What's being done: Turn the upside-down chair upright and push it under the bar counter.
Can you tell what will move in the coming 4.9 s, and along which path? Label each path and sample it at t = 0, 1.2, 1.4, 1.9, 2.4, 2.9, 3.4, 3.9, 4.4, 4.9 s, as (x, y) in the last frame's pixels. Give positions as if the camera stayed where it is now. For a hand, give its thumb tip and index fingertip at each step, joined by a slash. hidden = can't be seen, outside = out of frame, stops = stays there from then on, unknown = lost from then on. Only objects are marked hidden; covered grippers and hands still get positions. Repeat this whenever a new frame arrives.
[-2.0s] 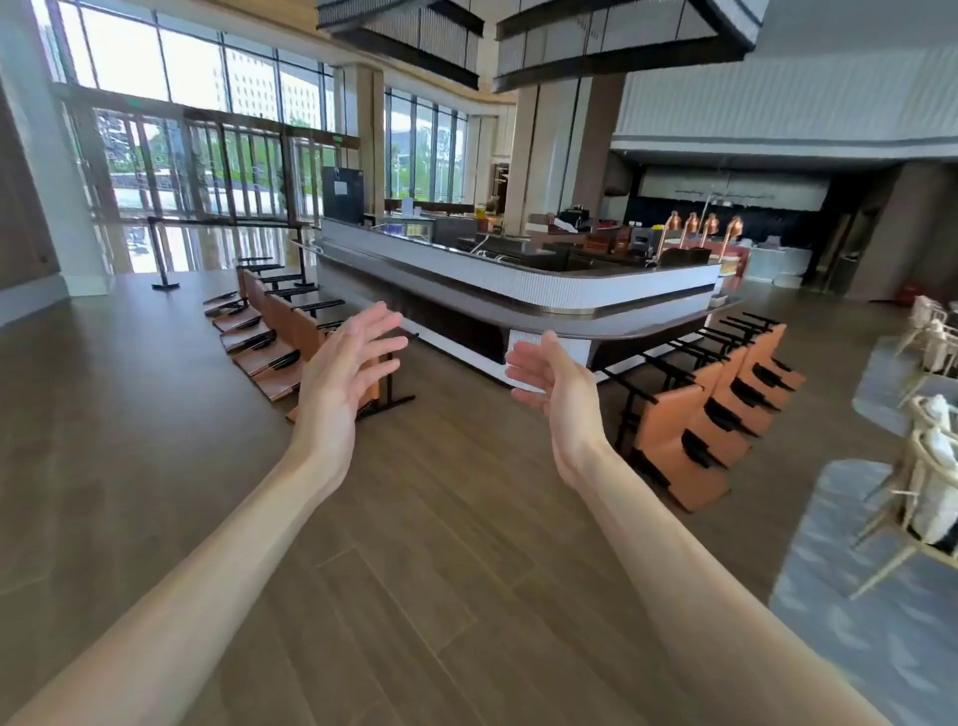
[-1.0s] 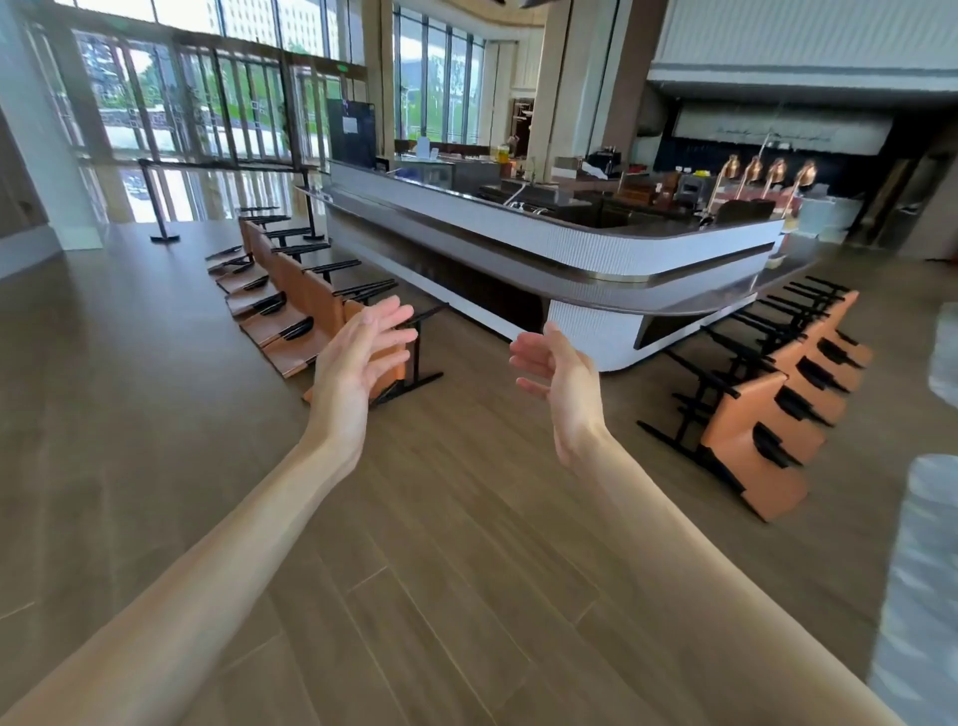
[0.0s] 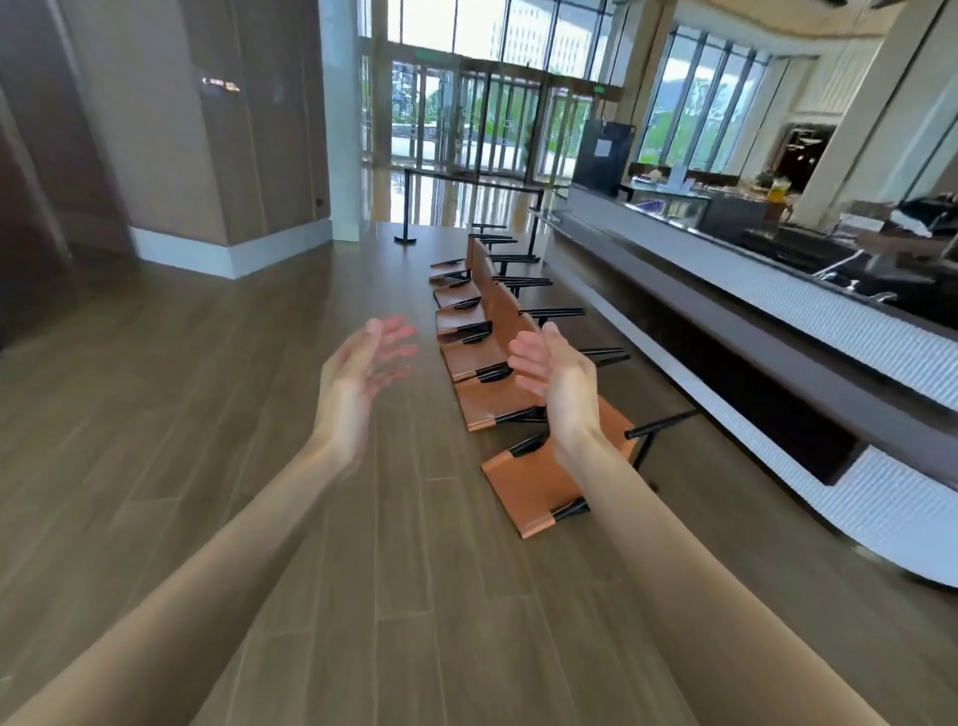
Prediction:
left hand: (374, 323)/(404, 322) (347, 166)/(355, 167) (350, 158)/(358, 158) (357, 151)/(362, 154) (369, 148)/(373, 149) (383, 148)/(386, 149) (403, 155)/(406, 158) (422, 171)/(424, 173) (437, 213)/(437, 217) (430, 261)/(428, 265)
right hand: (547, 327)/(513, 339) (404, 170)/(397, 172) (406, 167)/(399, 167) (399, 158)/(393, 159) (402, 157)/(397, 156) (409, 154)/(406, 154) (420, 160)/(418, 162) (435, 178)/(434, 179) (443, 217)/(442, 219) (429, 267)/(427, 268)

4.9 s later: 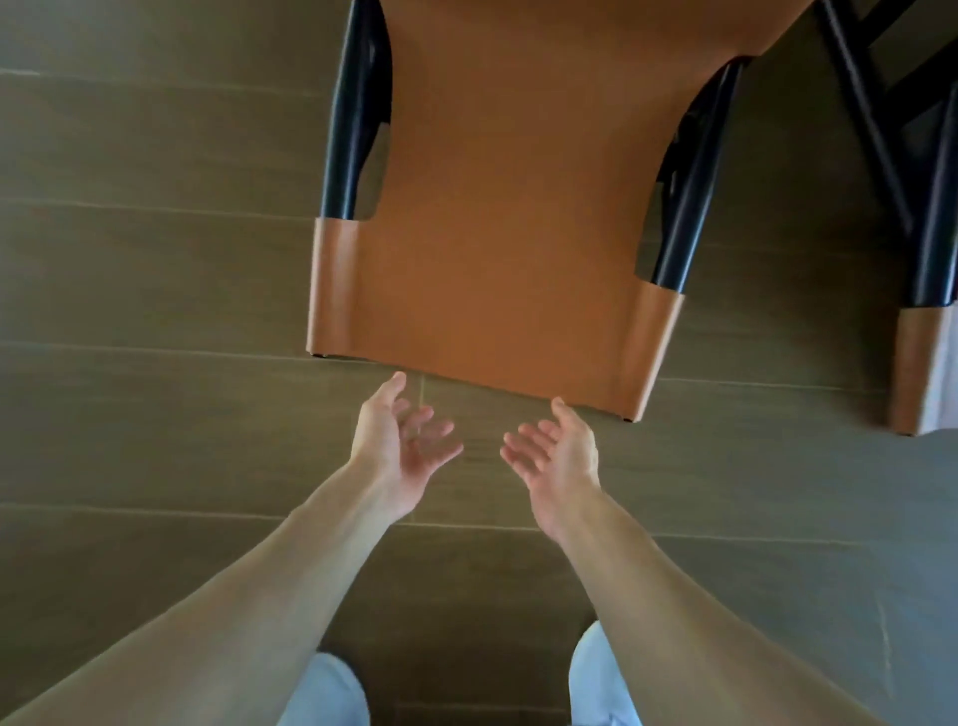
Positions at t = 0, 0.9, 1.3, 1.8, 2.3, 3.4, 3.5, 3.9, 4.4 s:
tan leather chair with black frame: (531, 105) outside hidden outside outside outside stops

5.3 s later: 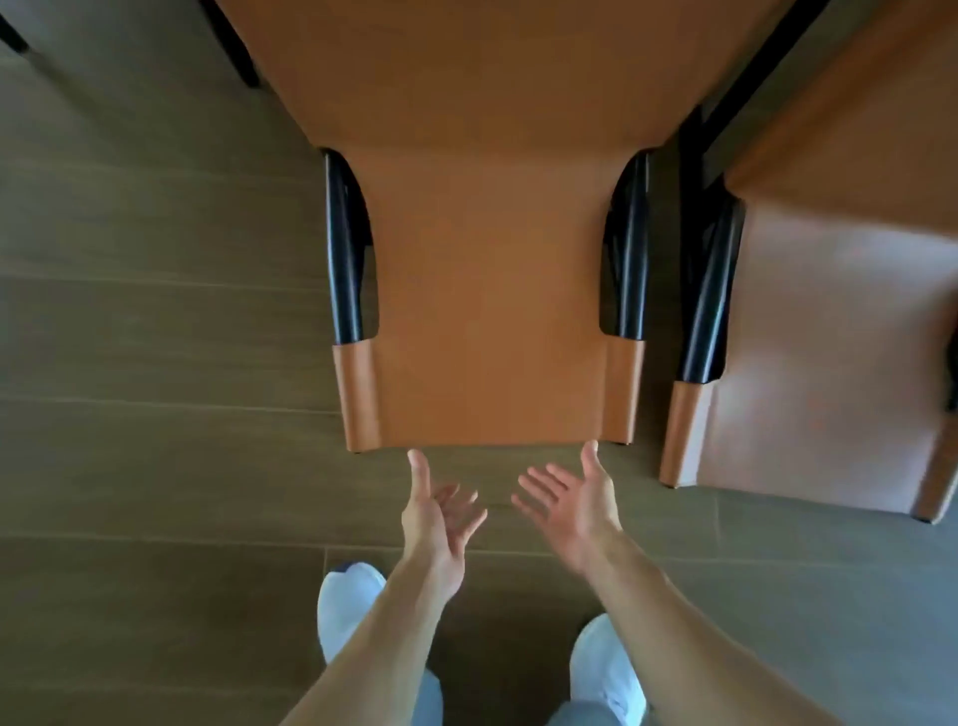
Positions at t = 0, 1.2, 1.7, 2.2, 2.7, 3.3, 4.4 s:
tan leather chair with black frame: (486, 165) outside outside outside outside outside outside
left hand: (422, 449)/(449, 481) (284, 364)/(387, 410) unknown
right hand: (583, 444)/(544, 472) (779, 432)/(753, 470) unknown

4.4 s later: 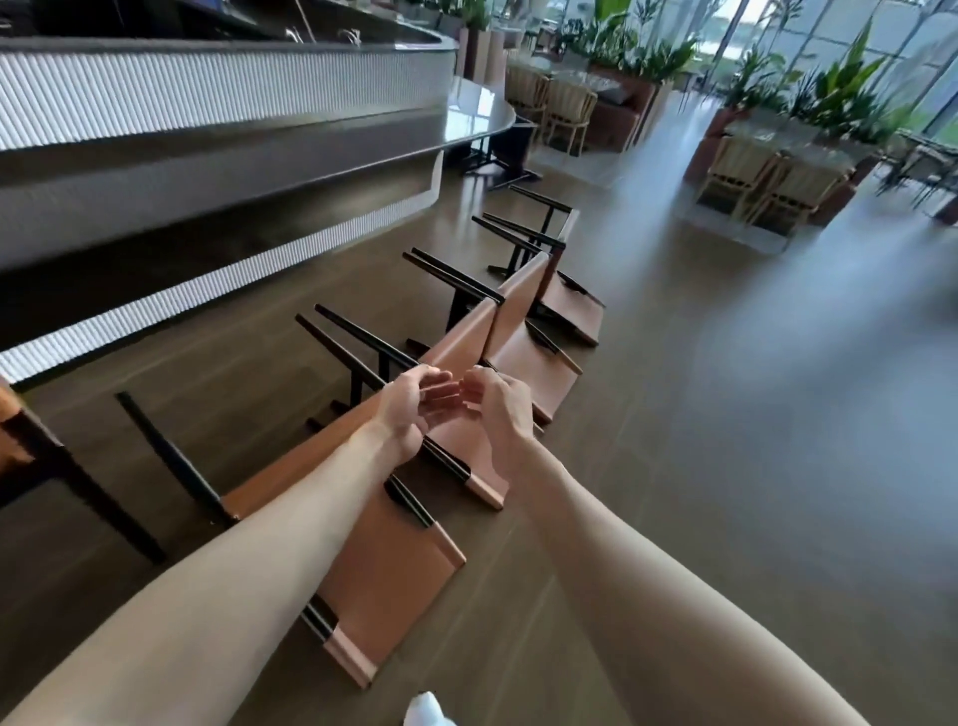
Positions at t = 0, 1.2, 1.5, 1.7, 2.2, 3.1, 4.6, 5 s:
tan leather chair with black frame: (344, 524) (344, 524) (344, 524) (344, 524) (353, 537) (301, 417) (204, 348) (188, 361)
left hand: (437, 375)/(451, 383) (409, 562)/(409, 566) (424, 606)/(426, 608) (416, 622)/(419, 625) (408, 619)/(414, 623) (365, 465)/(360, 466) (210, 299)/(204, 306) (305, 229)/(321, 234)
right hand: (471, 375)/(456, 385) (435, 516)/(434, 520) (438, 570)/(438, 581) (445, 581)/(446, 594) (438, 570)/(437, 586) (404, 428)/(405, 429) (259, 274)/(265, 282) (332, 225)/(320, 238)

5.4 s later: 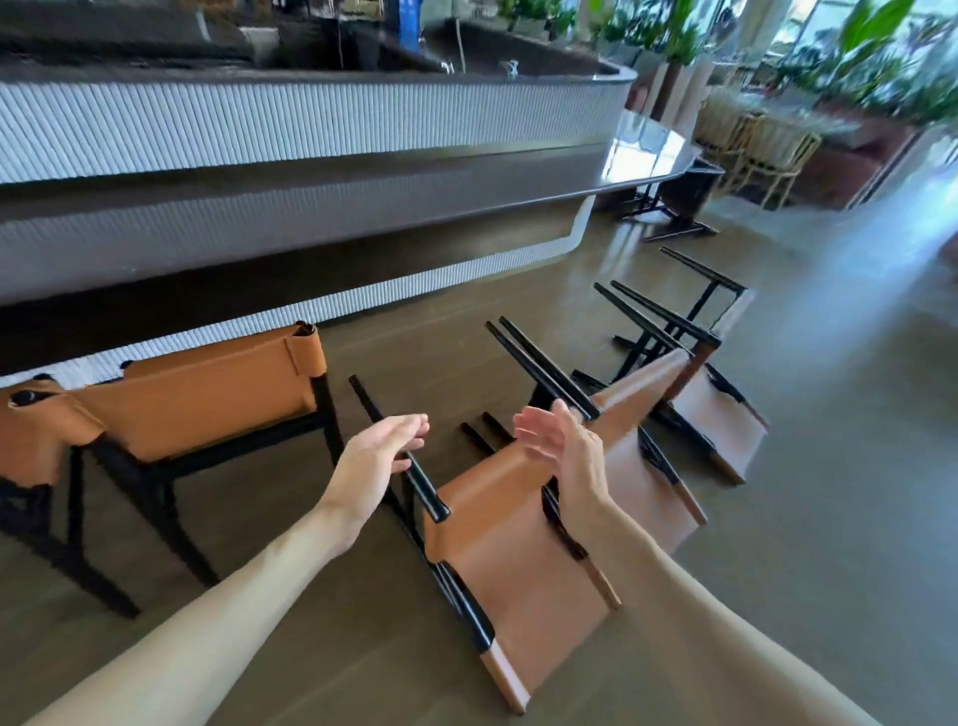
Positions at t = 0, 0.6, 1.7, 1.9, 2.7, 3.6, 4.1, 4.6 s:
tan leather chair with black frame: (509, 531) (509, 531) (509, 531) (509, 531) (517, 547) (462, 388) (442, 362) (424, 340)
left hand: (409, 418)/(432, 417) (725, 464)/(735, 471) (581, 652)/(584, 661) (572, 667)/(573, 679) (575, 656)/(577, 670) (503, 418)/(497, 423) unknown
right hand: (553, 408)/(519, 420) (787, 478)/(744, 490) (615, 612)/(616, 632) (609, 632)/(606, 655) (631, 609)/(632, 623) (572, 379)/(567, 381) unknown

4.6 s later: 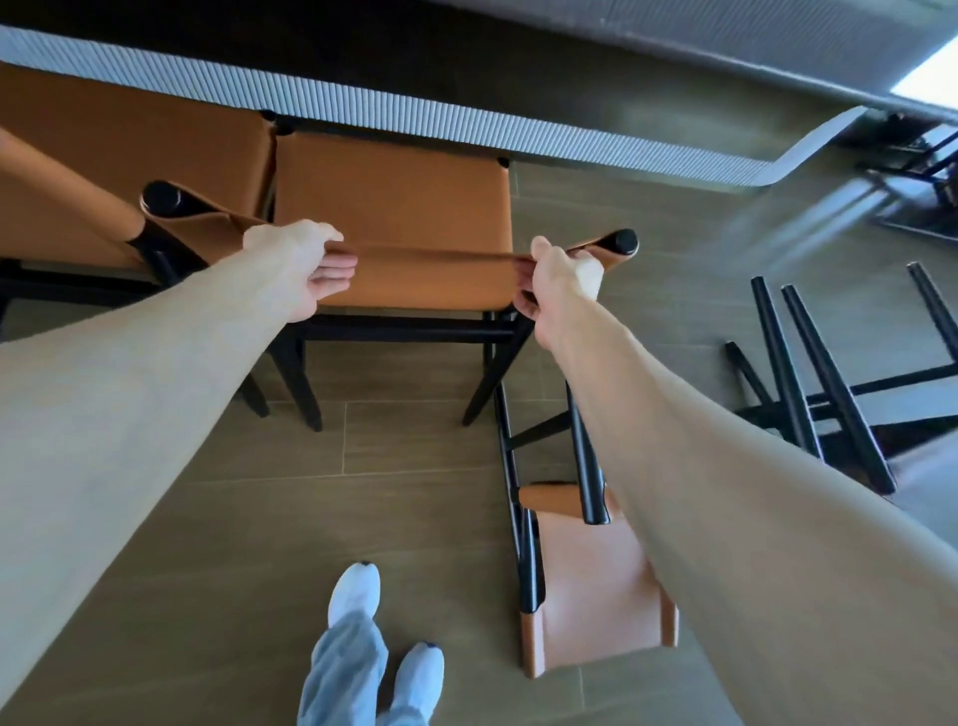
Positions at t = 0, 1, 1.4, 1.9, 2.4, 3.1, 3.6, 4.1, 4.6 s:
tan leather chair with black frame: (587, 524) (587, 524) (587, 524) (587, 524) (587, 524) (587, 524) (587, 524) (637, 542) (745, 521)

